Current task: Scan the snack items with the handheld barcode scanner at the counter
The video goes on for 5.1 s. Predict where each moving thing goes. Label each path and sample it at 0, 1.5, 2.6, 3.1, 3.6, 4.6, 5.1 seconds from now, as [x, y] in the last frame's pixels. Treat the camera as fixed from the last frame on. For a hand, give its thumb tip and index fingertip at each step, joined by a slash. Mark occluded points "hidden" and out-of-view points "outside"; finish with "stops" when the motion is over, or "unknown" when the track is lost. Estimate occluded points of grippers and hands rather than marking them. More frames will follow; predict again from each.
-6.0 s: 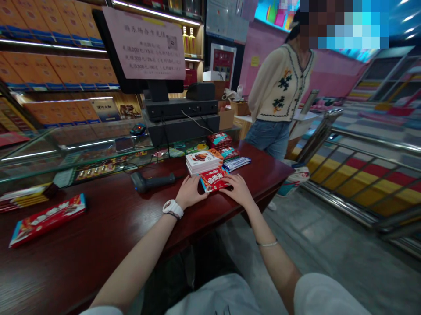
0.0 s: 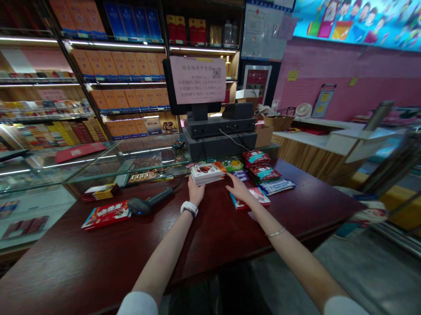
red snack packet with blue ends: [252, 198] [239, 185] stops
red snack packet with blue ends: [107, 214] [107, 214] [107, 214] [120, 209] [121, 209] [153, 183] [184, 174]
right hand: [229, 186]/[227, 173] [251, 193]/[244, 182] [146, 218]/[135, 206] [114, 235]/[117, 215] [118, 232]/[122, 213] [165, 198]/[162, 192] [194, 185]/[194, 180]

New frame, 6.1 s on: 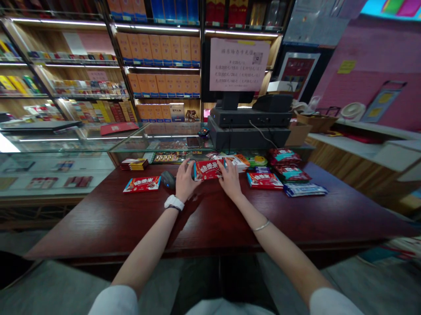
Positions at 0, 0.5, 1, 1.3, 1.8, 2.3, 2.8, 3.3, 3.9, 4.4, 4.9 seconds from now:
black handheld barcode scanner: [172, 181] [172, 181] [172, 181] [172, 181] [172, 181] [172, 181] [172, 181] [172, 181] [178, 182] [184, 185] [230, 161]
red snack packet with blue ends: [209, 169] [211, 170] [204, 175] [207, 178] [209, 172] [208, 174] [207, 174] [190, 162] [173, 157] [169, 156] [182, 161]
left hand: [200, 178]/[195, 162] [201, 180]/[199, 164] [200, 180]/[198, 160] [203, 183]/[203, 165] [200, 182]/[202, 164] [198, 182]/[206, 167] [198, 183]/[206, 171] [184, 173]/[188, 161] [173, 169]/[169, 157] [171, 168]/[165, 158] [180, 174]/[179, 164]
right hand: [223, 177]/[217, 161] [209, 180]/[196, 172] [209, 180]/[199, 176] [206, 184]/[202, 180] [214, 181]/[216, 170] [217, 182]/[209, 170] [216, 182]/[209, 171] [207, 185]/[199, 174] [186, 185]/[177, 175] [195, 187]/[183, 180] [223, 167]/[224, 162]

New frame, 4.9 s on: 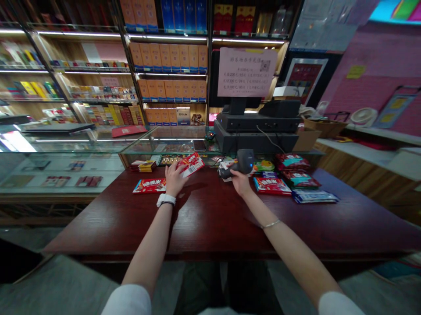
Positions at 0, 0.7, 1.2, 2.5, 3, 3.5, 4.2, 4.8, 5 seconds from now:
black handheld barcode scanner: [239, 164] [220, 194] [222, 179] [226, 180] [218, 180] [218, 180] [207, 194] [201, 193] [200, 193]
red snack packet with blue ends: [190, 164] [194, 169] [195, 169] [196, 171] [197, 172] [196, 172] [193, 169] [190, 163] [191, 163]
left hand: [188, 176]/[187, 167] [191, 180]/[192, 171] [191, 180]/[192, 171] [192, 181]/[193, 172] [193, 182]/[195, 173] [193, 182]/[194, 174] [190, 179]/[190, 171] [188, 174]/[187, 165] [188, 174]/[187, 164]
right hand: [231, 171]/[232, 165] [217, 204]/[210, 193] [213, 193]/[211, 183] [221, 189]/[222, 183] [218, 188]/[218, 178] [217, 189]/[216, 178] [209, 205]/[205, 191] [200, 202]/[195, 188] [198, 201]/[194, 187]

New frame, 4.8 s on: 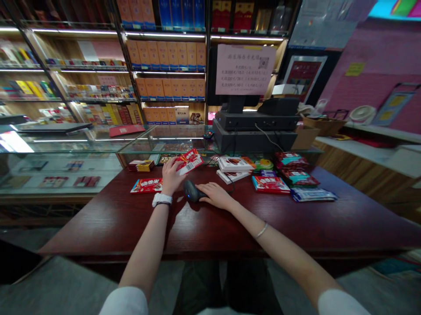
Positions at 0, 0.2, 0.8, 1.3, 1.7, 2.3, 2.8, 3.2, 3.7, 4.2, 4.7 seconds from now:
black handheld barcode scanner: [197, 192] [195, 192] [214, 189] stops
red snack packet with blue ends: [188, 162] [189, 162] [215, 167] [228, 172] [227, 175] [239, 172] [238, 179] [235, 180] [252, 181] [270, 181] [266, 181]
left hand: [185, 173]/[184, 163] [186, 173]/[185, 163] [205, 178]/[210, 170] [214, 181]/[221, 176] [214, 182]/[220, 177] [216, 179]/[221, 171] [226, 188]/[229, 168] [228, 189]/[230, 171] [238, 190]/[239, 178] [258, 190]/[259, 177] [259, 188]/[258, 178]
right hand: [198, 201]/[193, 187] [196, 200]/[191, 186] [227, 178]/[230, 160] [232, 185]/[237, 161] [229, 189]/[232, 164] [232, 184]/[240, 160] [232, 187]/[229, 167] [232, 189]/[227, 169] [253, 192]/[254, 170] [276, 191]/[271, 176] [274, 188]/[266, 179]

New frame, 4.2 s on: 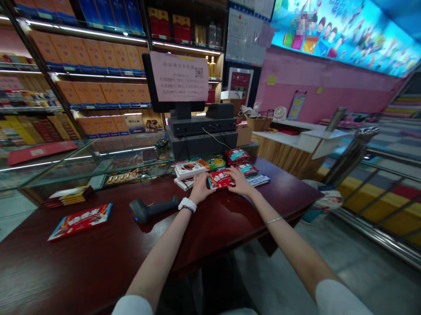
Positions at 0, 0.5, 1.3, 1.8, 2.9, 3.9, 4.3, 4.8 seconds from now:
red snack packet with blue ends: [220, 179] [219, 180] [219, 180] [224, 178] [224, 178] [224, 178] [219, 180] [223, 193]
left hand: [213, 190]/[212, 178] [215, 188]/[213, 178] [203, 199]/[202, 194] [174, 186]/[173, 180] [182, 186]/[177, 184] unknown
right hand: [229, 187]/[223, 174] [227, 185]/[221, 178] [223, 186]/[219, 177] [209, 184]/[205, 174] [189, 186]/[193, 172] [206, 179]/[200, 172] [225, 187]/[216, 170] [228, 205]/[217, 183]

